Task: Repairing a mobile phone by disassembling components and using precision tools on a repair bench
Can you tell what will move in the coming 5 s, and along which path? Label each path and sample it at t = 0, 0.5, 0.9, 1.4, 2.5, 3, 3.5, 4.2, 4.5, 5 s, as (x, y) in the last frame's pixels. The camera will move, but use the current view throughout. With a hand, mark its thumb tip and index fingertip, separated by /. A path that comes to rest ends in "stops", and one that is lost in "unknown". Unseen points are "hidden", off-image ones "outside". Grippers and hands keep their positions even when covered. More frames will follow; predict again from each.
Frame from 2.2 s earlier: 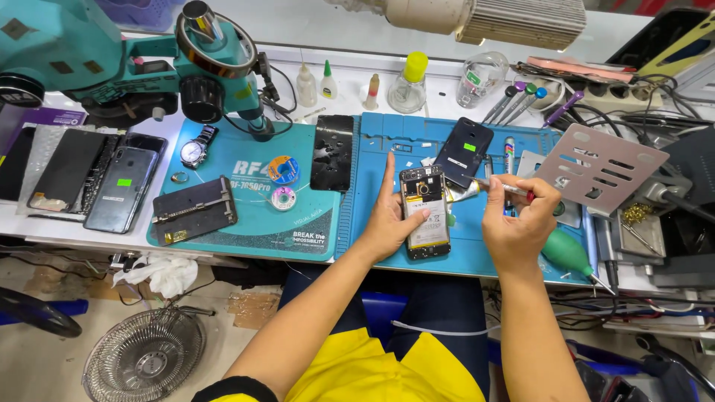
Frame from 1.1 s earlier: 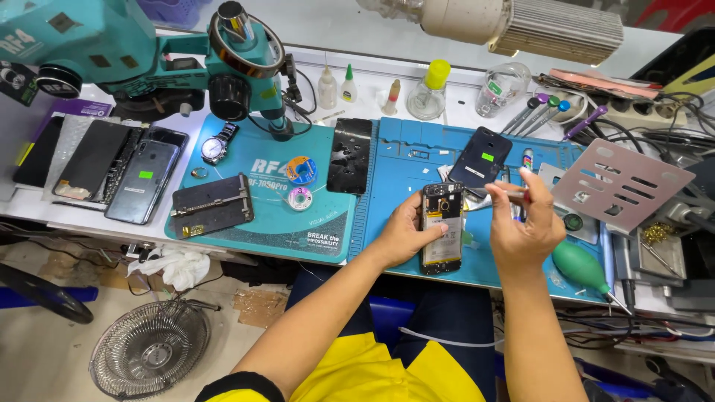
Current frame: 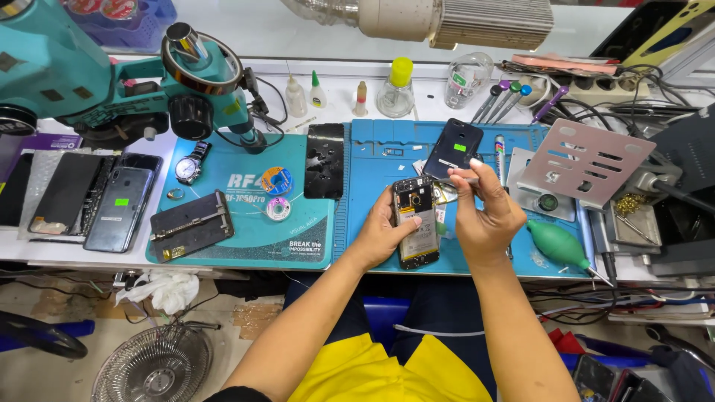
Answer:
black smartphone with removable back: (416, 222) (396, 197) (384, 186) (390, 188) (384, 190) (403, 198) (420, 226) (371, 226) (370, 229) (369, 232)
black phone back cover with green sticker: (455, 151) (455, 151) (454, 148) (481, 167) (386, 188) (403, 198) (422, 228) (375, 228) (369, 232) (369, 235)
silver precision screwdriver with red cap: (460, 182) (481, 184) (487, 218) stops
left hand: (421, 220)/(415, 189) (396, 192)/(382, 177) (373, 185)/(368, 167) (374, 188)/(375, 169) (367, 181)/(375, 177) (386, 187)/(392, 181) (395, 196)/(417, 186) (370, 196)/(360, 202) (355, 193)/(353, 204) (364, 200)/(344, 202)
right hand: (458, 178)/(472, 161) (484, 195)/(488, 184) (414, 171)/(447, 152) (522, 197)/(490, 170) (426, 205)/(439, 189) (431, 198)/(430, 192) (433, 193)/(426, 204) (406, 243)/(404, 247) (399, 261)/(399, 258) (392, 250)/(402, 230)

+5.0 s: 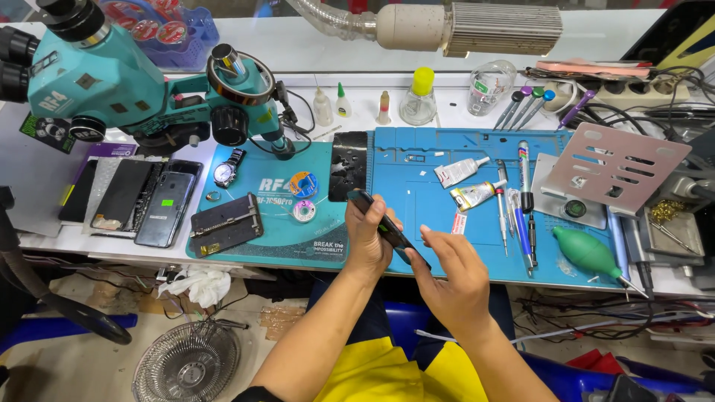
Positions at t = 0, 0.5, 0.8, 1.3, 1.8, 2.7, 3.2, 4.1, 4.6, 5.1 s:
black smartphone with removable back: (389, 230) (399, 230) (405, 230) (407, 230) (394, 222) (420, 209) (407, 208) (460, 252) (446, 245) (444, 242)
black phone back cover with green sticker: (388, 231) (398, 231) (405, 231) (408, 231) (394, 224) hidden hidden hidden hidden hidden
left hand: (385, 200)/(367, 202) (400, 203)/(381, 205) (409, 202)/(391, 207) (422, 202)/(396, 206) (388, 186)/(375, 195) (421, 207)/(406, 178) (416, 202)/(393, 189) (433, 242)/(435, 231) (437, 241)/(439, 235) (439, 242)/(439, 235)
right hand: (410, 247)/(420, 227) (418, 242)/(418, 243) (433, 237)/(430, 240) (441, 233)/(440, 240) (424, 250)/(419, 252) (452, 235)/(432, 258) (435, 241)/(445, 244) (484, 269)/(486, 256) (451, 248)/(455, 238) (455, 240)/(454, 244)

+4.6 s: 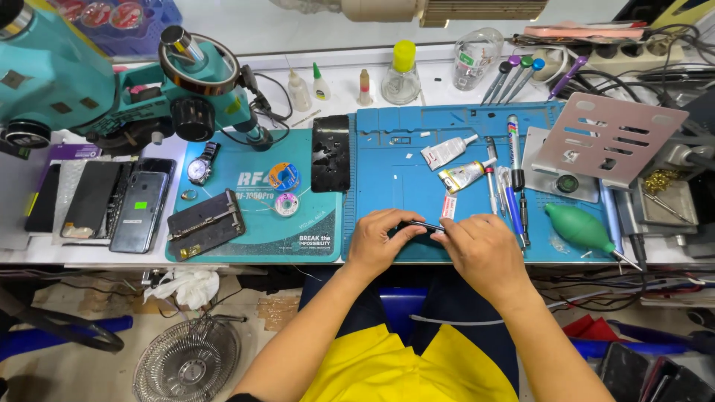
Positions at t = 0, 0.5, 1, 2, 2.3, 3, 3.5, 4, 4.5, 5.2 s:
black smartphone with removable back: (433, 229) (431, 227) (436, 228) (408, 220) (408, 220) (449, 235) (390, 176) (413, 198) (406, 200) (403, 179)
white charging cable: (460, 323) (460, 323) (460, 323) (460, 323) (460, 323) (460, 323) (494, 312) (522, 227) (507, 223) (447, 231)
left hand: (424, 226)/(425, 219) (425, 227)/(425, 220) (440, 226)/(420, 218) (397, 208)/(403, 193) (402, 213)/(399, 191) (431, 251)/(418, 201) (375, 186)/(371, 175) (394, 191)/(392, 195) (389, 190)/(388, 192) (402, 180)/(388, 161)
right hand: (439, 232)/(443, 221) (442, 224)/(442, 229) (477, 218)/(473, 222) (418, 222)/(438, 233) (418, 221)/(435, 217) (501, 234)/(495, 220) (426, 317)/(424, 319) (489, 225)/(482, 224) (481, 225)/(471, 229) (438, 230)/(440, 217)

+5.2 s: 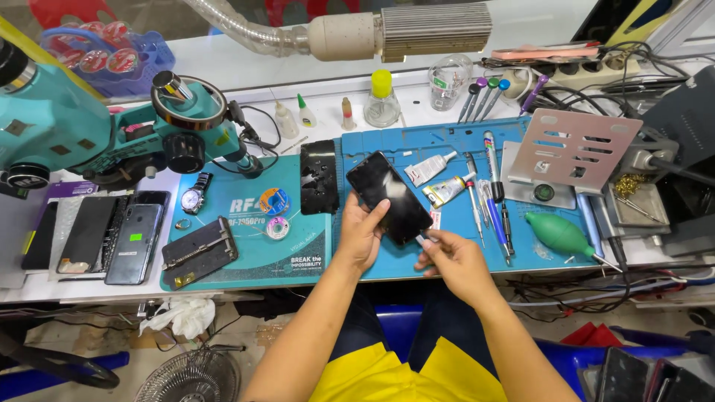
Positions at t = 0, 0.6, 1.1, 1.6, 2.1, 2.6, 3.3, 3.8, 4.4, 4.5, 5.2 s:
black smartphone with removable back: (389, 199) (383, 195) (382, 196) (399, 211) (571, 162) (542, 165) stops
white charging cable: (429, 246) (680, 219) stops
left hand: (387, 200)/(373, 183) (376, 198)/(363, 183) (377, 198)/(364, 182) (395, 214)/(384, 196) (388, 211)/(388, 197) (397, 214)/(397, 202) (428, 247)/(431, 245) (432, 252)/(438, 254) (369, 253)/(359, 268) (301, 234)/(298, 257) (144, 250)/(138, 236)
right hand: (426, 246)/(428, 234) (461, 230)/(475, 240) (465, 232)/(465, 233) (424, 231)/(431, 205) (612, 179)/(619, 153) (581, 186)/(592, 148) (458, 288)/(433, 244) (448, 274)/(444, 244) (451, 239)/(460, 253) (445, 237)/(455, 259) (450, 242)/(461, 240)

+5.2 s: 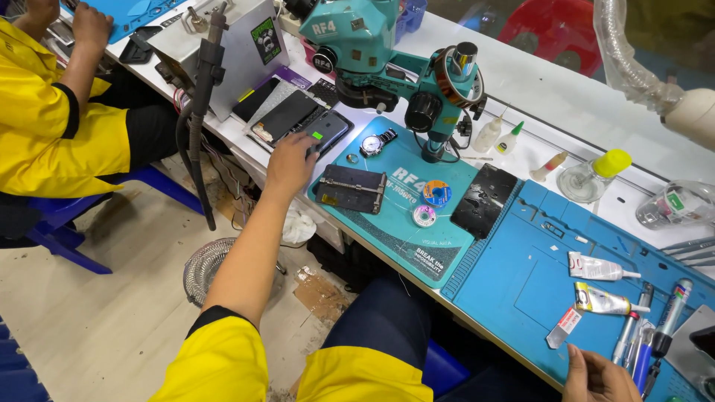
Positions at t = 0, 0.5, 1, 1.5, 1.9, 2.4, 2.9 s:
dark green Vivo phone with rubber band: hidden (336, 126) (331, 129) (327, 132) (328, 152) (493, 245) (541, 269)
left hand: (316, 155)/(319, 142) (309, 147)/(325, 136) (328, 152)/(318, 151) (320, 136)/(316, 132) (308, 152)/(309, 156) (489, 265)/(475, 242) (533, 301)/(519, 268)
right hand: (570, 344)/(581, 351) (574, 354)/(584, 360) (572, 357)/(581, 362) (575, 359)/(581, 364) (600, 360)/outside (556, 310)/(556, 297) (563, 287)/(558, 285)

